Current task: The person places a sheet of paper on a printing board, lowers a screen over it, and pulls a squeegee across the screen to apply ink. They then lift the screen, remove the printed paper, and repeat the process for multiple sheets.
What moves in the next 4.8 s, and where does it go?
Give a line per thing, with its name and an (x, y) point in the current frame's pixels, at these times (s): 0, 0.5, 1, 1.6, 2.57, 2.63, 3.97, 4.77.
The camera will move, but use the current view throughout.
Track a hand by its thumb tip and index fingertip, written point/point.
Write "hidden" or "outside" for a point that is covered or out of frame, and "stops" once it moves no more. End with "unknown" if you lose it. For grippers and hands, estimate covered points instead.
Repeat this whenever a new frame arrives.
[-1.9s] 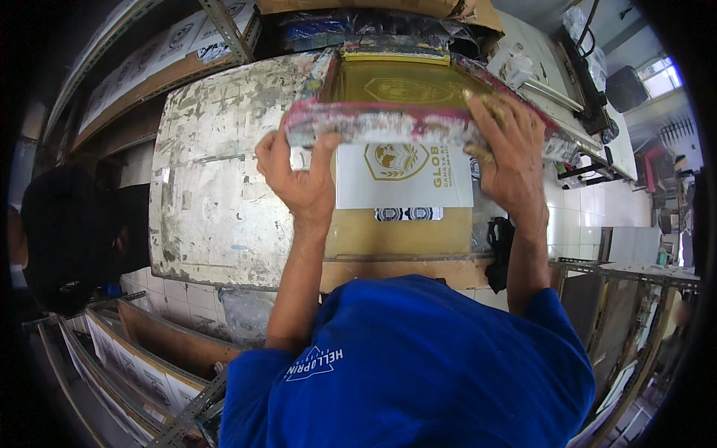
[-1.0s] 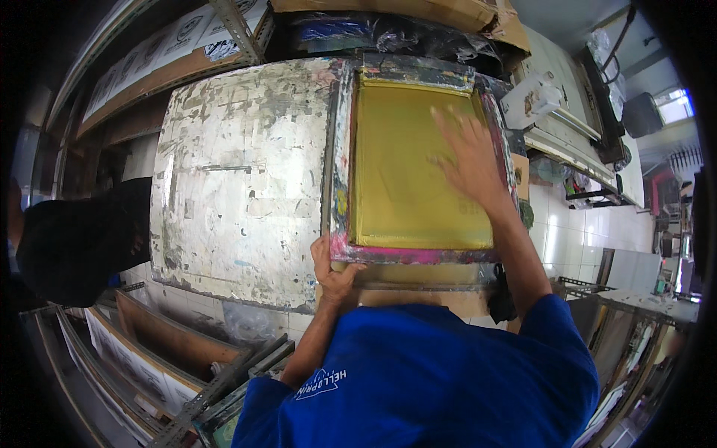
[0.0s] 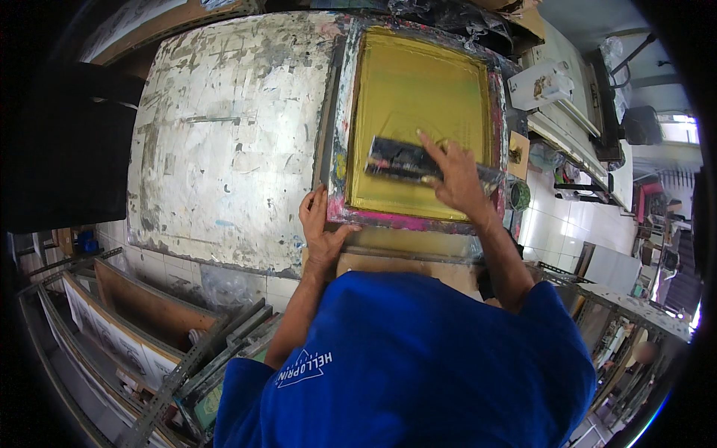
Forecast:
screen printing frame with yellow mesh: (423, 127) (421, 126) (422, 134) (420, 130) (458, 58) (458, 59) (455, 62) (452, 123)
dark squeegee: (431, 166) (428, 159) (429, 48) (439, 38) stops
white paper sheet with gold logo: hidden hidden hidden hidden (415, 144) (415, 144) (241, 150) (80, 110)
small round ink cup: (520, 196) (520, 196) (520, 196) (520, 196) (520, 196) (520, 196) (520, 196) (493, 223)
left hand: (361, 228)/(327, 192) (358, 229)/(327, 195) (359, 233)/(327, 196) (359, 232)/(323, 198) (356, 174)/(344, 172) (357, 174)/(347, 175) (198, 182)/(170, 183) (304, 167)/(341, 142)
right hand: (431, 178)/(423, 131) (424, 173)/(416, 138) (426, 64)/(418, 32) (426, 82)/(434, 36) (562, 136)/(566, 74) (562, 136)/(566, 74) (548, 145)/(567, 91) (492, 201)/(501, 187)

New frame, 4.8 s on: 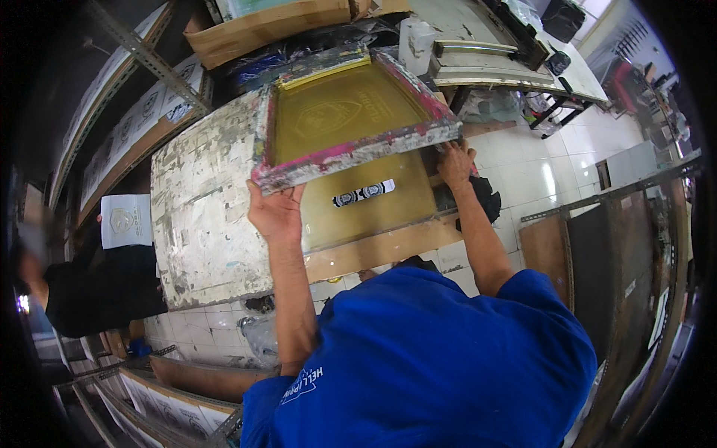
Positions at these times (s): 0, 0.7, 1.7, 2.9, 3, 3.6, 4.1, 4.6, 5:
screen printing frame with yellow mesh: (345, 113) (349, 132) stops
white plastic bottle with nozzle: (416, 46) (416, 46) (416, 46) (365, 88) (375, 85) (376, 120) (413, 83) (413, 45) (411, 46)
small round ink cup: (419, 170) (417, 198) stops
left hand: (247, 181)/(269, 160) (283, 213)/(301, 201) unknown
right hand: (442, 159)/(444, 144) (429, 213)/(425, 193) (436, 70)/(464, 61) (371, 99)/(350, 92) (378, 97)/(360, 89) (390, 136)/(364, 126) (421, 98)/(401, 89) (413, 53)/(437, 40) (444, 119)/(444, 111)

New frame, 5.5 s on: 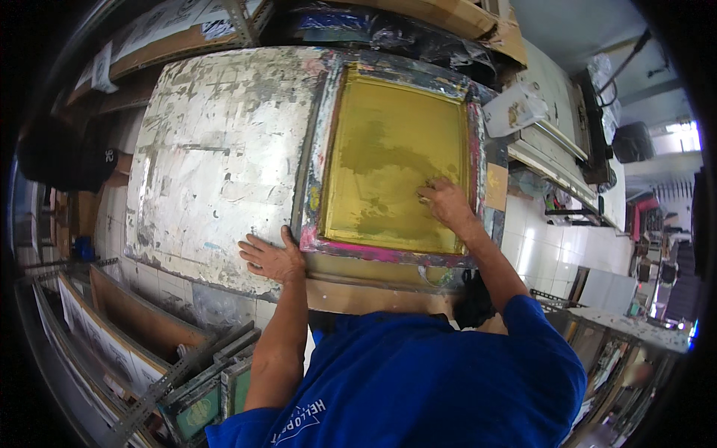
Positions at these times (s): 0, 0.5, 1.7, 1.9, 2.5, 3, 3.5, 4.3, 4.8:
small ink-stained wiping wad: (427, 195) (369, 154) (365, 208) (394, 145) (436, 133) (447, 139) (455, 134) (461, 148) (466, 138)
right hand: (435, 197)/(424, 190) (369, 159)/(365, 154) (376, 216)/(366, 206) (408, 155)/(402, 148) (440, 140)/(437, 132) (448, 147)/(443, 139) (461, 135)/(460, 129) (463, 151)/(460, 148) (468, 136)/(468, 133)

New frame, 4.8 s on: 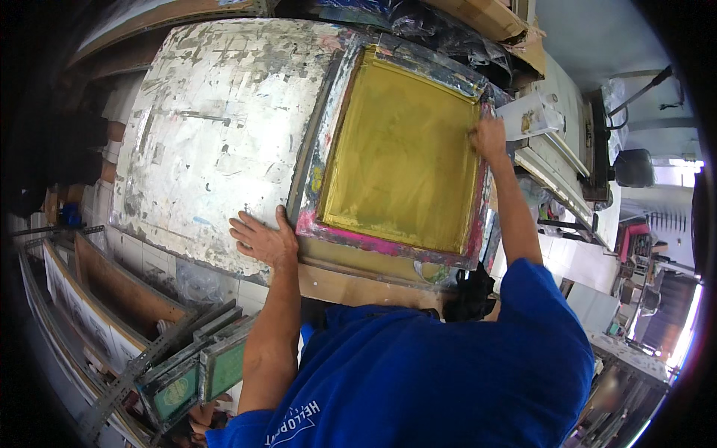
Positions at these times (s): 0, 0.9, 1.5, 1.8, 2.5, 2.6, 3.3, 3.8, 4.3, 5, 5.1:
small ink-stained wiping wad: (473, 136) (464, 159) (471, 133) (457, 219) (442, 217) (445, 192) (428, 175) (401, 220) (411, 150) (365, 210) (368, 203)
right hand: (474, 134)/(474, 131) (466, 164)/(463, 159) (475, 137)/(475, 135) (461, 220)/(461, 218) (448, 216)/(441, 212) (449, 193)/(444, 187) (433, 179)/(425, 173) (415, 216)/(403, 212) (415, 156)/(405, 150) (380, 200)/(369, 197) (379, 200)/(368, 198)

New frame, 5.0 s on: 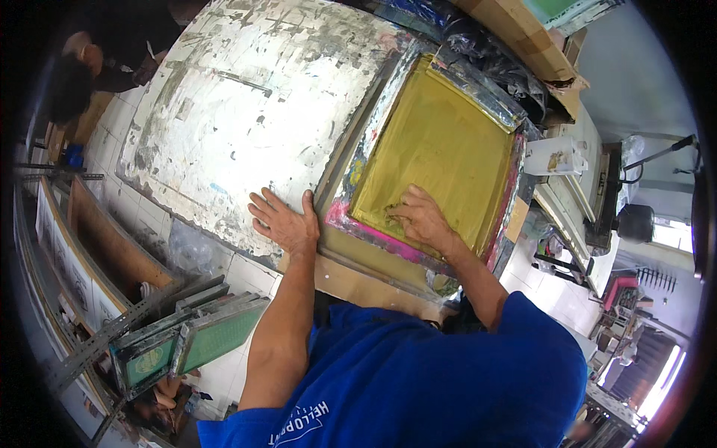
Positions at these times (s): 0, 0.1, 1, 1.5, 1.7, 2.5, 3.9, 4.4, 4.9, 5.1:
small ink-stained wiping wad: (391, 212) (395, 206) (417, 90) (388, 148) (411, 103) (443, 244) (452, 203) (456, 190) stops
right hand: (407, 205)/(397, 201) (407, 206)/(396, 201) (418, 96)/(413, 90) (395, 155)/(387, 150) (413, 111)/(408, 106) (443, 250)/(438, 246) (450, 215)/(448, 208) (443, 203)/(447, 200) (439, 194)/(441, 193) (433, 199)/(437, 195)

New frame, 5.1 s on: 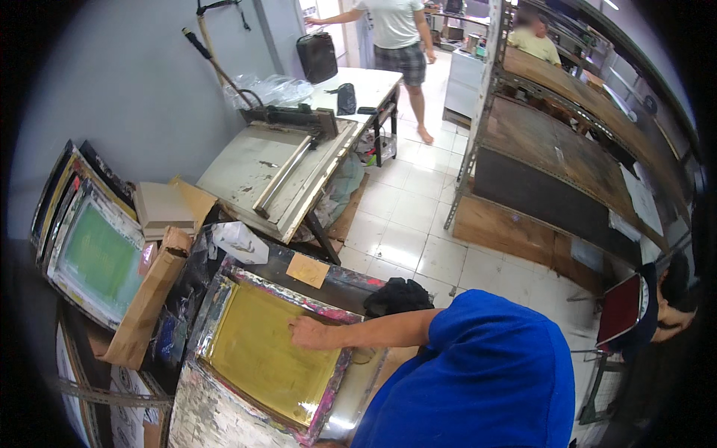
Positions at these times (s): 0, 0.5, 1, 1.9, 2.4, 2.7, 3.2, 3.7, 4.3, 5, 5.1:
small ink-stained wiping wad: (292, 326) (303, 324) (280, 317) (277, 318) (279, 314) (285, 305) (286, 294) (310, 263) stops
black cloth: (398, 298) (398, 298) (398, 298) (398, 298) (398, 298) (398, 298) (398, 298) (398, 298) (405, 305) (388, 307) (385, 310)
right hand: (307, 345)/(304, 340) (314, 334)/(311, 331) (290, 321)/(282, 317) (282, 311)/(275, 311) (285, 313)/(275, 309) (289, 299)/(278, 301) (291, 297)/(279, 289) (316, 256)/(307, 254) (406, 292)/(401, 287) (390, 297)/(384, 288) (368, 298)/(364, 283)

